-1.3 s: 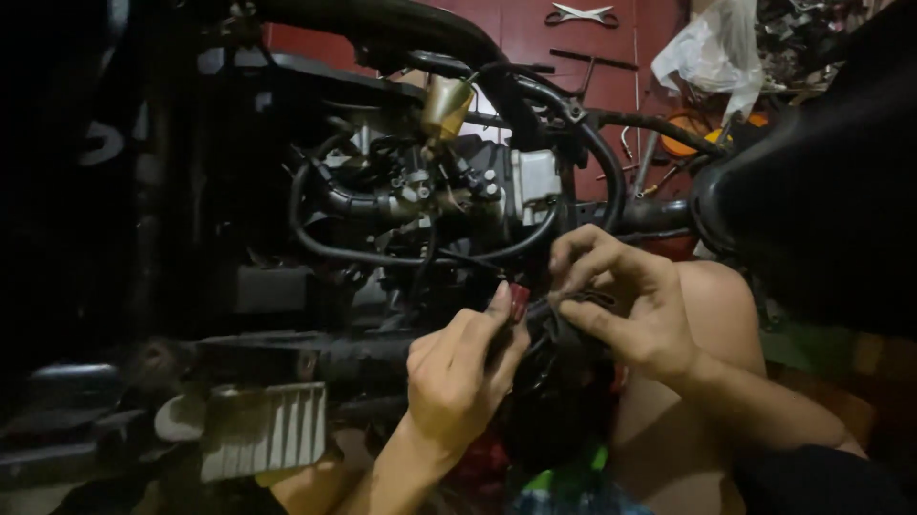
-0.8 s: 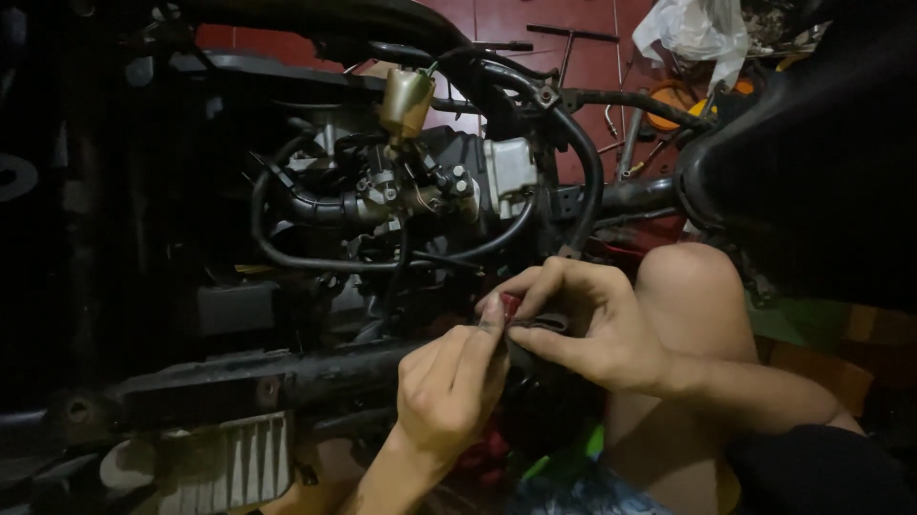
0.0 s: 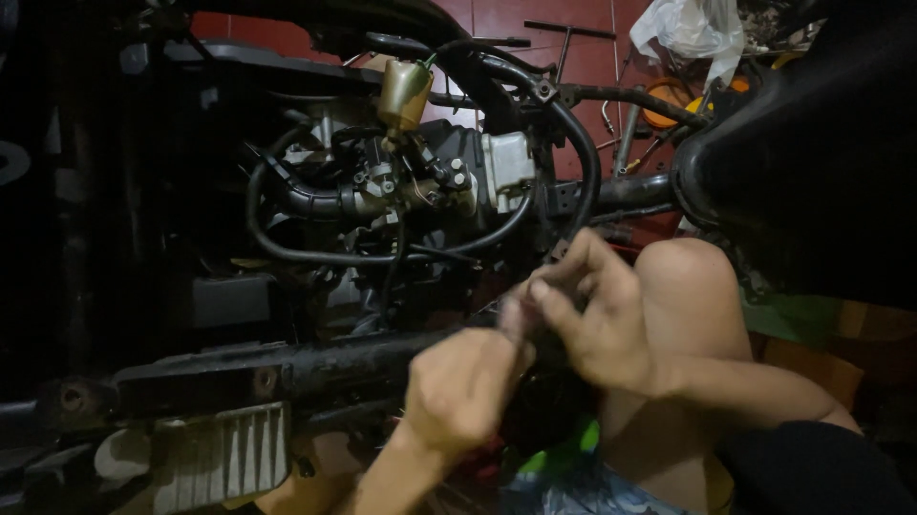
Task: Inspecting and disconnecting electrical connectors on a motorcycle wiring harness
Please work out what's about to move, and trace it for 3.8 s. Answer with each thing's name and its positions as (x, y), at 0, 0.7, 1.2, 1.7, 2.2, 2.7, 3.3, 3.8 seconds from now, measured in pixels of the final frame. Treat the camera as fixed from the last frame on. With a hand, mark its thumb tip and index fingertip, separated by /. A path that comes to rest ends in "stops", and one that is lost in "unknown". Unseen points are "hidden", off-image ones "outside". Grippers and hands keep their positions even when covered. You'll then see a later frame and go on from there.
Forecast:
red electrical connector: (519, 308) (509, 317) (514, 316) (520, 297) (500, 315) (520, 312) (516, 318) (511, 325)
black wiring harness with rubber sleeve: (552, 332) (546, 311) (552, 312) (550, 300) (546, 318) (553, 306) (525, 341) (584, 288)
left hand: (516, 330)/(510, 302) (507, 338)/(491, 323) (507, 336)/(502, 310) (496, 326)/(491, 299) (481, 327)/(504, 358) (500, 333)/(524, 340) (498, 341)/(514, 361) (505, 363)/(509, 342)
right hand: (534, 301)/(559, 291) (553, 314)/(554, 292) (530, 318)/(529, 301) (540, 293)/(553, 273) (565, 318)/(569, 302) (546, 277)/(538, 272) (538, 329)/(506, 324) (606, 247)/(620, 233)

